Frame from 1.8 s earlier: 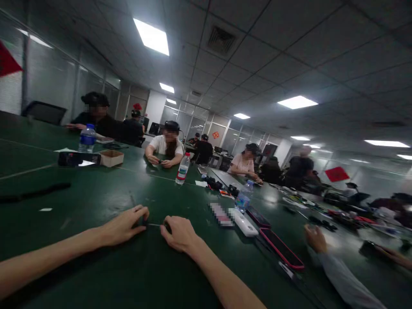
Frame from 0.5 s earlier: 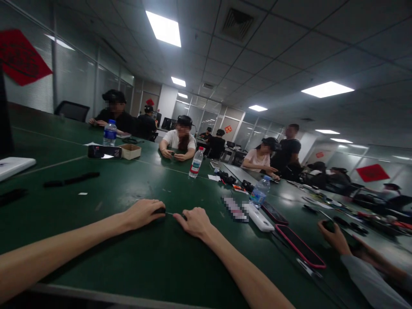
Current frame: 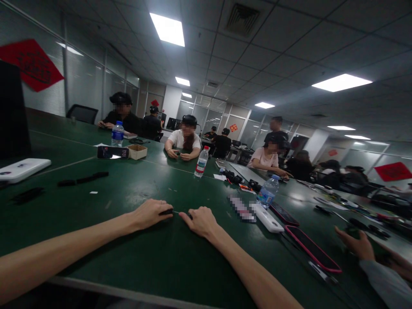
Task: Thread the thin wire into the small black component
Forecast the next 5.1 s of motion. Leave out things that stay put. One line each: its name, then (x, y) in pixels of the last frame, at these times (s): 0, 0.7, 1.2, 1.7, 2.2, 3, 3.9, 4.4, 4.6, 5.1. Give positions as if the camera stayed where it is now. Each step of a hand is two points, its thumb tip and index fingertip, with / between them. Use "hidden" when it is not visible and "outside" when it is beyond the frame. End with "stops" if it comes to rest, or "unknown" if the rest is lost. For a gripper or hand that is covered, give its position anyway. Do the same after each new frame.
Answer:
right hand: (182, 213)/(192, 221) (180, 212)/(190, 221) (182, 212)/(191, 219) (182, 210)/(191, 218) (180, 210)/(189, 218) (181, 210)/(190, 219) (181, 210)/(190, 218) (181, 210)/(190, 218) (181, 211)/(190, 219) (174, 216)/(183, 223)

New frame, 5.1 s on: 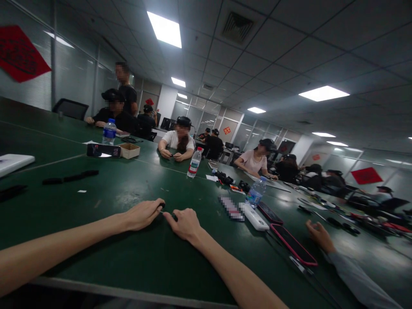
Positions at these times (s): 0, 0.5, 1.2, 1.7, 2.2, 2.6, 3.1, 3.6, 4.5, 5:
thin metal wire tool: (163, 213) (169, 207) (169, 207) (170, 205) (170, 205) (169, 205) (168, 207) (164, 208) (168, 209) (167, 211)
left hand: (162, 208)/(165, 206) (162, 205)/(164, 199) (162, 199)/(163, 198) (161, 202)/(159, 201) (162, 205)/(164, 203) (162, 204)/(164, 205) (163, 202)/(163, 208) (160, 199)/(159, 206) (162, 205)/(161, 207) (162, 206)/(157, 211)
right hand: (165, 213)/(175, 220) (172, 209)/(180, 217) (172, 208)/(181, 216) (173, 206)/(181, 217) (173, 206)/(181, 215) (171, 206)/(180, 215) (171, 208)/(181, 216) (166, 212)/(177, 216) (173, 211)/(175, 215) (170, 212)/(176, 217)

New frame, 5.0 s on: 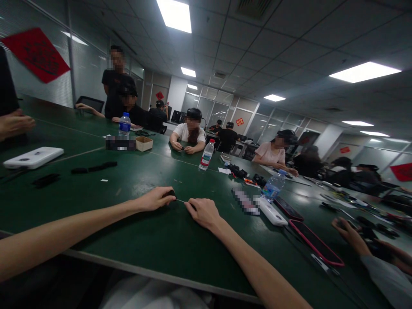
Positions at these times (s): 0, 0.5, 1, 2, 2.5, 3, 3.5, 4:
thin metal wire tool: (182, 202) (190, 195) (183, 203) (183, 200) (182, 201) (189, 198) (183, 200) (184, 202)
right hand: (185, 203)/(190, 209) (193, 196)/(195, 204) (186, 205)/(190, 209) (186, 203)/(190, 208) (185, 203)/(190, 209) (192, 200)/(195, 206) (188, 203)/(192, 208) (188, 204)/(192, 209)

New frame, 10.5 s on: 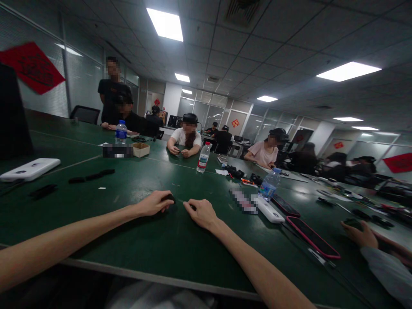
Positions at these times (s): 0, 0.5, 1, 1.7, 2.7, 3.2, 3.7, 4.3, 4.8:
left hand: (176, 204)/(173, 206) (177, 201)/(172, 205) (177, 200)/(174, 203) (177, 201)/(175, 203) (176, 199)/(171, 203) (175, 201)/(173, 203) (175, 202)/(173, 205) (173, 200)/(174, 201) (174, 198)/(176, 197)
right hand: (186, 197)/(188, 206) (187, 204)/(190, 211) (186, 205)/(190, 211) (186, 204)/(191, 210) (189, 199)/(193, 207) (184, 205)/(190, 211) (183, 205)/(189, 212) (190, 199)/(192, 206) (184, 204)/(187, 210)

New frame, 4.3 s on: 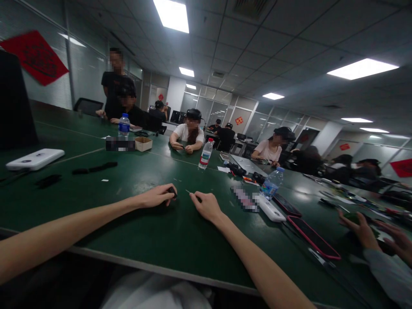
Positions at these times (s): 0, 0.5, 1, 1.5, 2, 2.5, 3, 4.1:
thin metal wire tool: (189, 192) (182, 196) (183, 196) (183, 197) (183, 198) (181, 199) (189, 176) (184, 196)
right hand: (191, 195)/(193, 202) (186, 199)/(188, 205) (186, 199)/(189, 206) (186, 200)/(190, 206) (186, 199)/(189, 206) (185, 201)/(188, 207) (192, 181)/(192, 193) (186, 195)/(190, 205)

